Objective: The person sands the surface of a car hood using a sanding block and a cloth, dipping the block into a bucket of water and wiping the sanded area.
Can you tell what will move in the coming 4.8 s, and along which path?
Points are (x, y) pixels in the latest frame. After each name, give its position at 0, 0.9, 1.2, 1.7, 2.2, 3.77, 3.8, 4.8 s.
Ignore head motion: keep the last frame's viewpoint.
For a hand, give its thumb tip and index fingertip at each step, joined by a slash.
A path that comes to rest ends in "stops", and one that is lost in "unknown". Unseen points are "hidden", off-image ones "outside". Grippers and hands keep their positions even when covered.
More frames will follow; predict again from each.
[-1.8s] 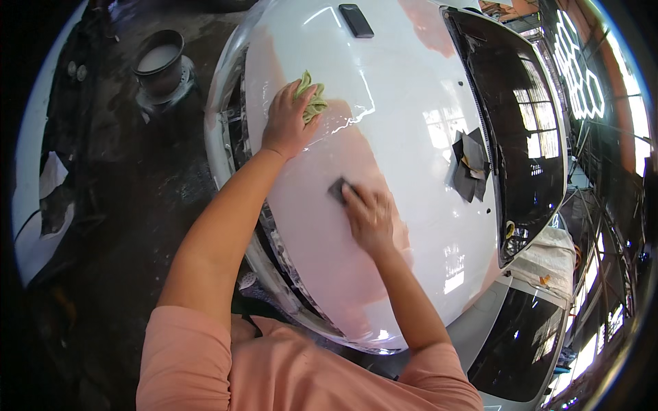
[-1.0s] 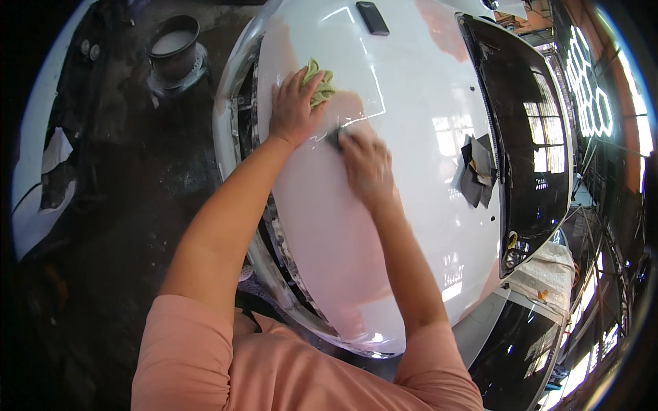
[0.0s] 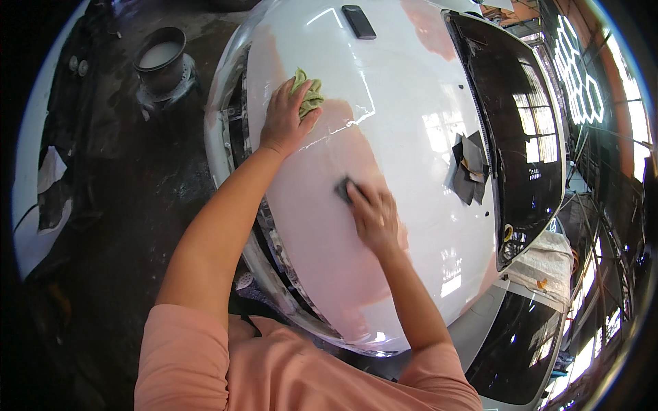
black sanding block: (347, 191) (372, 201) (357, 133) (348, 127) (354, 178) (344, 135) (345, 135) (331, 192)
light green cloth: (306, 95) (310, 94) (314, 96) (300, 95) (305, 111) (413, 152) (412, 153) (407, 131)
left hand: (317, 111)/(309, 81) (321, 113)/(312, 82) (325, 115)/(316, 84) (311, 114)/(303, 84) (320, 111)/(312, 94) (341, 161)/(349, 143) (341, 153)/(350, 136) (328, 201)/(336, 185)
right hand: (355, 207)/(350, 190) (377, 216)/(376, 196) (364, 159)/(364, 138) (350, 145)/(350, 128) (337, 187)/(360, 178) (392, 168)/(420, 148) (390, 168)/(419, 147) (394, 136)/(408, 124)

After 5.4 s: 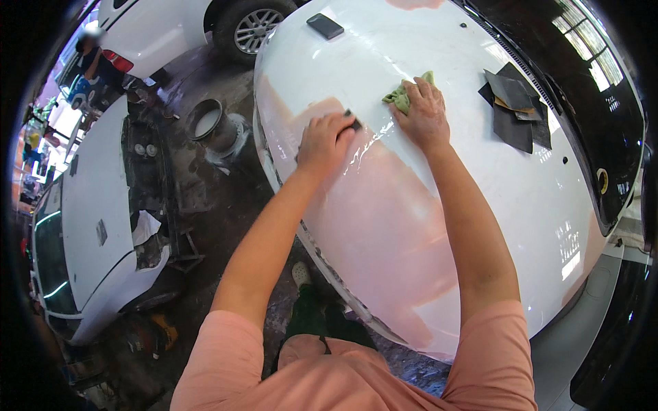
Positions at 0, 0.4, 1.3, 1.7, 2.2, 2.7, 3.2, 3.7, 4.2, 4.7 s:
black sanding block: (347, 124) (346, 122) (351, 122) (356, 119) (357, 137) (344, 172) (347, 159) (354, 117) (351, 120) (348, 155)
light green cloth: (407, 95) (403, 93) (407, 93) (406, 89) (408, 92) (409, 91) (420, 111) (487, 185) stops
left hand: (350, 135)/(350, 119) (347, 135)/(349, 117) (351, 140)/(354, 122) (355, 134)/(359, 117) (353, 152)/(356, 136) (346, 180)/(348, 165) (345, 171)/(350, 153) (354, 129)/(357, 112) (347, 133)/(354, 118) (343, 165)/(352, 152)
right hand: (395, 106)/(405, 84) (392, 105)/(403, 84) (400, 111)/(397, 96) (398, 104)/(398, 91) (401, 107)/(402, 91) (401, 105)/(404, 89) (410, 128)/(413, 109) (469, 187)/(494, 177) stops

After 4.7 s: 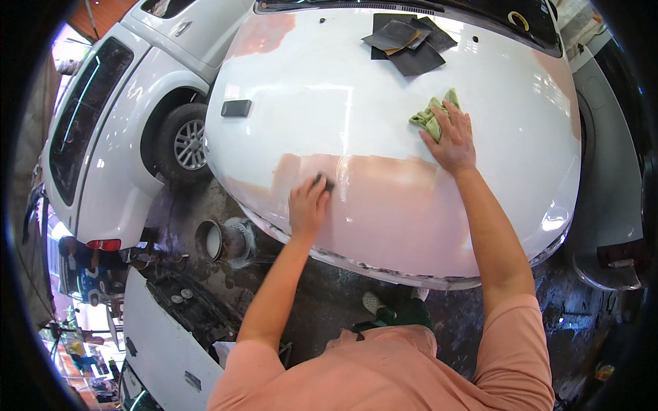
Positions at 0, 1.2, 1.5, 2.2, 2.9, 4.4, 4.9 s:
black sanding block: (323, 185) (334, 187) (329, 152) (333, 162) (340, 200) (344, 185) (345, 202)
left hand: (326, 194)/(324, 180) (337, 194)/(336, 180) (334, 163)/(331, 148) (336, 171)/(334, 156) (344, 209)/(342, 196) (347, 195)/(344, 181) (350, 211)/(344, 197)

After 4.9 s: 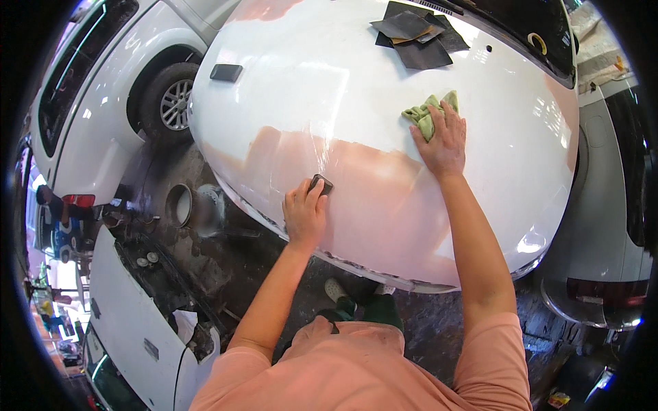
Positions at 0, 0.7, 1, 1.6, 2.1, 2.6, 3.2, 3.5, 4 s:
black sanding block: (319, 187) (289, 128) (300, 144) (319, 157) (338, 185) (327, 173) (279, 138) (295, 158) (271, 141)
left hand: (322, 197)/(318, 181) (299, 140)/(293, 129) (306, 151)/(299, 137) (324, 166)/(315, 152) (339, 186)/(332, 171) (332, 183)/(328, 170) (292, 153)/(286, 140) (298, 168)/(292, 152) (275, 147)/(269, 133)

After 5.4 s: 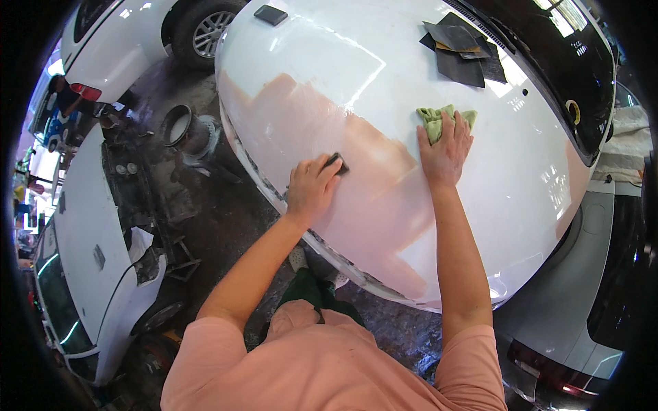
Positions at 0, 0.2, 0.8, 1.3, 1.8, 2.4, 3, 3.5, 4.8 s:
black sanding block: (335, 166) (339, 121) (206, 277) (198, 261) (175, 259) (155, 256) (149, 223) (147, 219) (260, 110)
light green cloth: (442, 121) (438, 120) (314, 83) (334, 106) (399, 174) (235, 108) (173, 126) (185, 144) (298, 73)
left hand: (336, 172)/(340, 156) (341, 135)/(342, 121) (209, 281)/(204, 272) (200, 262)/(198, 254) (193, 324)/(192, 323) (156, 255)/(155, 251) (151, 220)/(153, 218) (148, 213)/(151, 213) (257, 124)/(259, 106)
right hand: (421, 130)/(444, 111) (417, 130)/(436, 111) (304, 98)/(306, 88) (321, 123)/(327, 111) (373, 172)/(386, 164) (228, 134)/(227, 131) (168, 132)/(172, 125) (181, 149)/(188, 144) (288, 90)/(302, 68)

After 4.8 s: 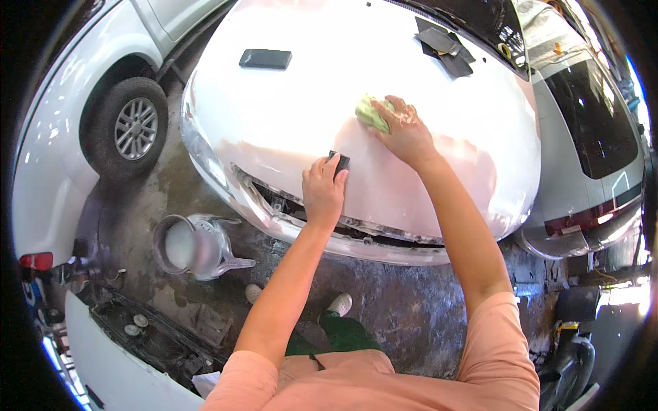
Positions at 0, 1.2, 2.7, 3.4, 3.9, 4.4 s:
black sanding block: (337, 164) (351, 107) (346, 203) (344, 128) (347, 132) (347, 157)
light green cloth: (373, 113) (432, 114) (433, 117) (433, 117) (433, 117) (400, 102)
left hand: (343, 180)/(334, 161) (354, 124)/(352, 110) (354, 201)/(349, 187) (348, 145)/(345, 131) (346, 150)/(346, 135) (351, 162)/(348, 147)
right hand: (371, 132)/(373, 106) (427, 131)/(440, 109) (430, 127)/(443, 108) (430, 127)/(443, 107) (428, 128)/(442, 108) (396, 118)/(397, 102)

